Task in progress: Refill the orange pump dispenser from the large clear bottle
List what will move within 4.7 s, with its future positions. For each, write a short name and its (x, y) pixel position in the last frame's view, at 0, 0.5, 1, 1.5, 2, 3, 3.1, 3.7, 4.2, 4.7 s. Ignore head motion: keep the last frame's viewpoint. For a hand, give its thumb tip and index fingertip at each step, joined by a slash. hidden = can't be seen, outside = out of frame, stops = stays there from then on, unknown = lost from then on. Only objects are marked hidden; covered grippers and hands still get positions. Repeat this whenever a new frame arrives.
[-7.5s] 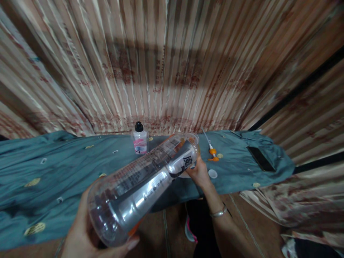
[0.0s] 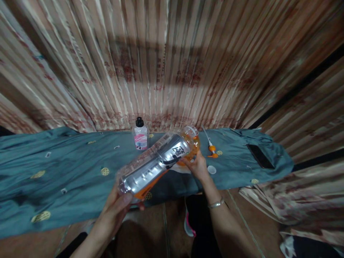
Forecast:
large clear bottle with silver label: (156, 164) (167, 170) (167, 164) (138, 153) (120, 155) (132, 163) stops
orange dispenser bottle: (191, 148) (191, 145) (189, 146) (188, 146) (187, 147) (187, 147) (187, 146) (187, 146) (184, 145) hidden
left hand: (133, 190)/(135, 165) (158, 200)/(154, 174) (169, 202)/(161, 175) (149, 188)/(141, 167) (139, 182)/(131, 164) (131, 170)/(126, 164) (126, 180)/(120, 174) (177, 158)/(171, 150) (184, 147)/(180, 141) unknown
right hand: (180, 157)/(188, 146) (181, 155)/(188, 146) (180, 154)/(188, 147) (180, 154)/(188, 147) (180, 154)/(189, 147) (180, 154)/(188, 145) (179, 155)/(188, 146) (185, 152)/(186, 145) (197, 146)/(186, 143) (201, 144)/(191, 141)

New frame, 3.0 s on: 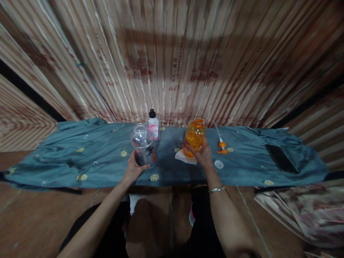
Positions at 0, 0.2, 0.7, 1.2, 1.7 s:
left hand: (143, 154)/(140, 149) (139, 161)/(135, 156) (183, 148)/(179, 141) (192, 139)/(189, 134) unknown
right hand: (186, 145)/(195, 138) (186, 145)/(195, 139) (190, 142)/(193, 137) (202, 136)/(193, 135) (207, 136)/(198, 134)

